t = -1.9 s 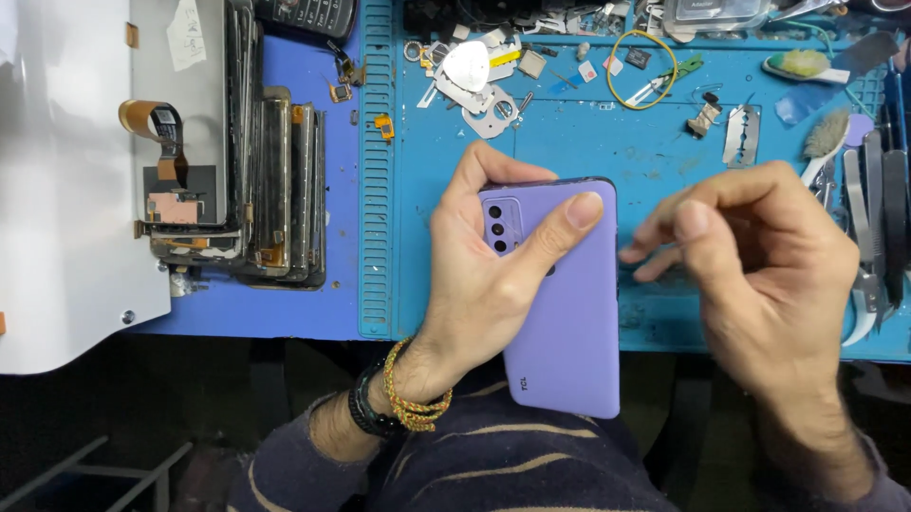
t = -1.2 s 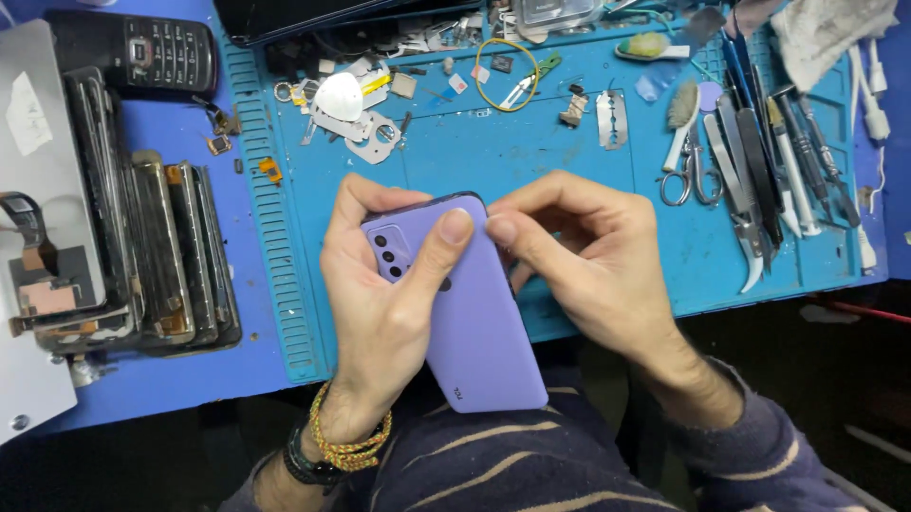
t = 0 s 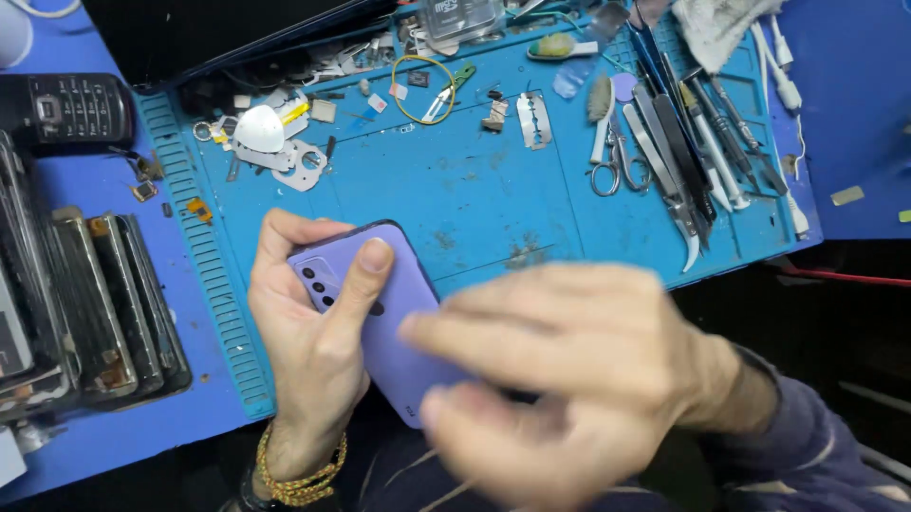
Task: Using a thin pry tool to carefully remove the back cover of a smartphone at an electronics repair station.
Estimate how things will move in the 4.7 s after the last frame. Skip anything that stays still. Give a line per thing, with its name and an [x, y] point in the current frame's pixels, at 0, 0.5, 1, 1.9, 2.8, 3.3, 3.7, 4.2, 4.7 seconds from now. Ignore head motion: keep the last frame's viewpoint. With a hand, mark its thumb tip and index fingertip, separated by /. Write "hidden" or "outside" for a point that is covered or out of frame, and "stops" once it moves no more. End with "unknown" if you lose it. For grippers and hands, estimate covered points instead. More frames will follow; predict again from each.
purple smartphone: [390, 321] [413, 327] [414, 331] [384, 319] [367, 304] [344, 321] [337, 360] [328, 345] [331, 339]
thin blue pry tool: hidden hidden outside [487, 219] [376, 226] [357, 245] [349, 299] [387, 285] [391, 288]
left hand: [390, 246]/[350, 239] [405, 246]/[365, 239] [412, 248]/[375, 240] [369, 240]/[340, 229] [327, 241]/[304, 240] [315, 268]/[280, 259] [323, 313]/[259, 313] [367, 315]/[286, 321] [374, 316]/[290, 318]

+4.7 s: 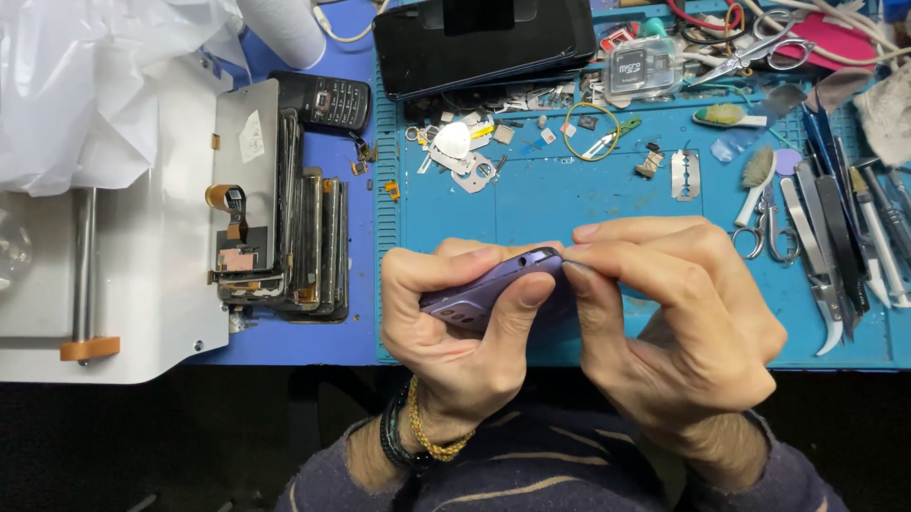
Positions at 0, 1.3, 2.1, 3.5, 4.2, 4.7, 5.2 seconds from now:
thin blue pry tool: [571, 260] [572, 268] [575, 274] [573, 266] [576, 267] [585, 279] [584, 269]
right hand: [569, 246]/[597, 240] [567, 249]/[595, 248] [570, 256]/[593, 257] [575, 257]/[595, 246] [577, 263]/[600, 260] [587, 271]/[610, 262] [585, 263]/[607, 253]

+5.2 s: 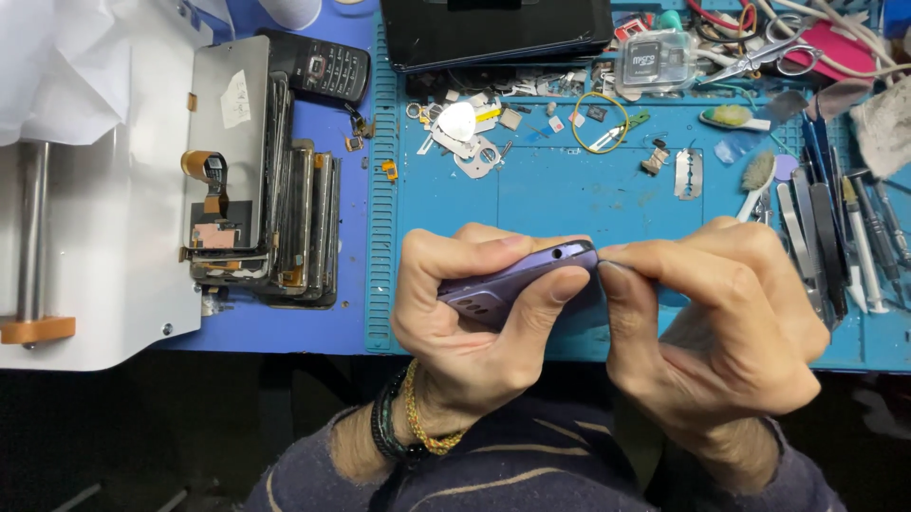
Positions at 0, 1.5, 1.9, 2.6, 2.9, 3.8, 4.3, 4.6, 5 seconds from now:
purple smartphone: [528, 289] [521, 291] [509, 287] [514, 284] [533, 313] [530, 268] [532, 267] [540, 272] [545, 273]
thin blue pry tool: [606, 260] [598, 274] [583, 264] [603, 347] [615, 316] [588, 222] [606, 231] [616, 239] [621, 233]
left hand: [578, 282]/[508, 260] [567, 280]/[495, 259] [560, 281]/[489, 261] [452, 190]/[440, 183] [493, 208]/[487, 201] [545, 222]/[496, 216] [569, 239]/[507, 227] [580, 255]/[520, 237] [589, 265]/[526, 242]
right hand: [606, 254]/[633, 244] [599, 269]/[624, 257] [585, 258]/[611, 248] [590, 312]/[616, 300] [580, 296]/[618, 300] [591, 219]/[611, 197] [606, 221]/[634, 212] [616, 236]/[640, 222] [621, 229]/[646, 231]

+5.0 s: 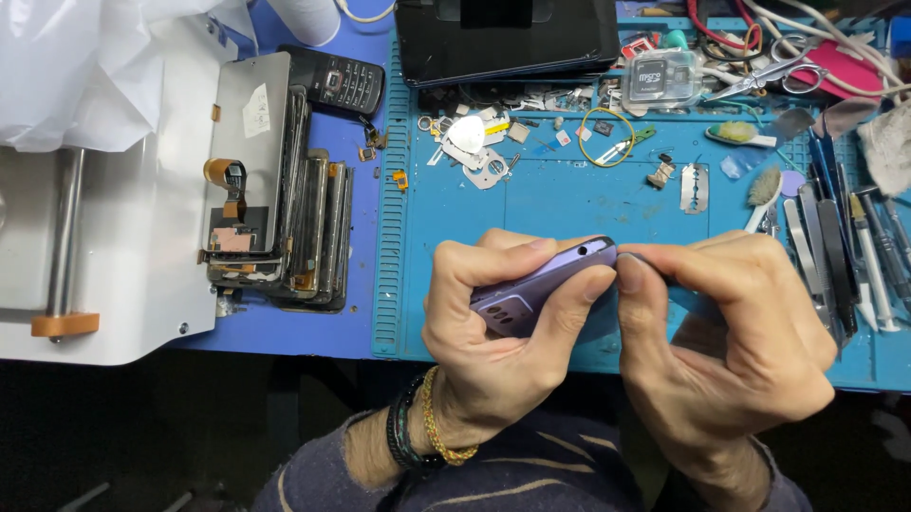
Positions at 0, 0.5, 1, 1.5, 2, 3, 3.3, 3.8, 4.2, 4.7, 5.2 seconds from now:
purple smartphone: [552, 290] [558, 293] [550, 289] [556, 292] [564, 294] [457, 388] [530, 450] [533, 431] [525, 435] stops
thin blue pry tool: [626, 253] [637, 251] [629, 253] [637, 259] [649, 266] [684, 316] [638, 331] [585, 373] [573, 370] stops
left hand: [595, 284]/[535, 261] [614, 294]/[550, 271] [603, 290]/[537, 264] [609, 295]/[545, 268] [615, 298]/[548, 272] [475, 377]/[480, 344] [501, 387]/[571, 397] [542, 405]/[584, 419] [536, 402]/[577, 407] stops
right hand: [626, 250]/[650, 253] [641, 256]/[665, 252] [632, 258]/[651, 255] [644, 264]/[662, 261] [646, 263]/[673, 259] [687, 311]/[700, 315] [647, 326]/[656, 324] [600, 376]/[596, 357] [585, 370]/[578, 359] [590, 374]/[581, 364] [585, 374]/[568, 365]

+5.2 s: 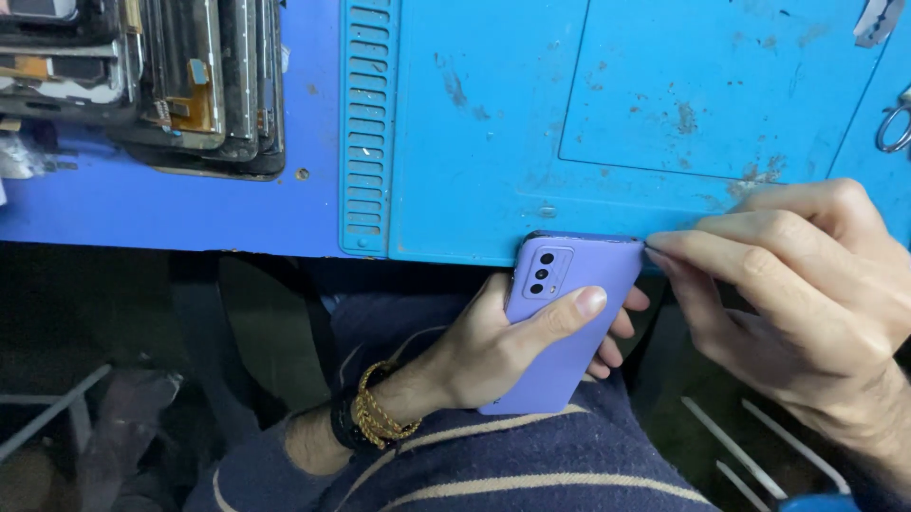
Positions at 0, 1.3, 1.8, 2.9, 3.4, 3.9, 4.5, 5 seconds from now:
thin blue pry tool: [652, 247] [645, 243] [616, 240] [622, 241] [605, 239] [637, 241] [637, 244] [646, 245]
left hand: [592, 293]/[627, 294] [587, 292]/[623, 300] [585, 289]/[610, 305] [590, 294]/[614, 303] [588, 292]/[614, 300] [590, 291]/[622, 299] stops
right hand: [672, 250]/[666, 238] [665, 252]/[667, 231] [634, 257]/[636, 228] [643, 256]/[644, 227] [622, 242]/[629, 223] [656, 250]/[654, 228] [662, 245]/[656, 227] [668, 238]/[660, 224]

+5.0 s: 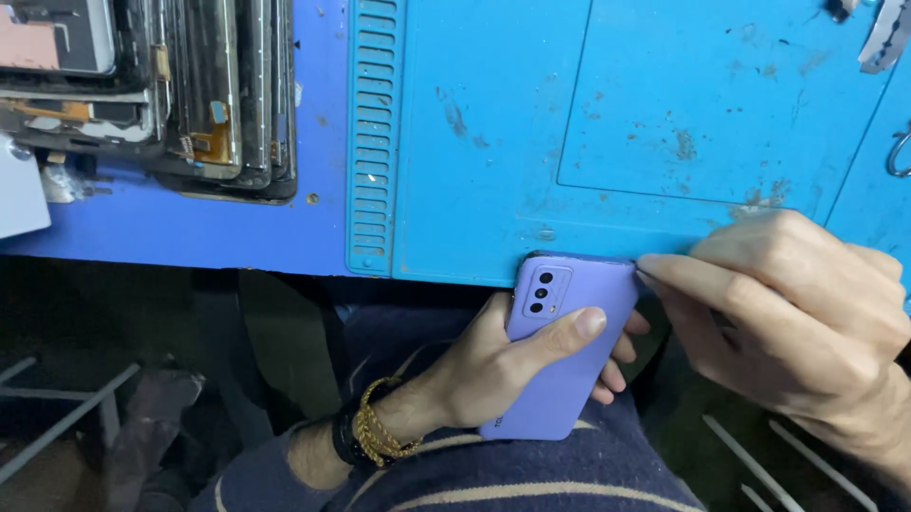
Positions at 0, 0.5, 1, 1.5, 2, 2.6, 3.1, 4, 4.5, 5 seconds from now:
thin blue pry tool: [642, 270] [638, 253] [651, 260] [631, 265] [611, 265] [616, 263] [628, 260] [615, 263] [630, 264] [636, 269]
right hand: [664, 263]/[655, 251] [660, 244]/[659, 236] [677, 269]/[664, 251] [685, 268]/[642, 254] [652, 266]/[621, 249] [652, 254]/[629, 244] [660, 259]/[641, 253] [652, 249]/[626, 247] [660, 270]/[638, 254] [667, 263]/[646, 262]

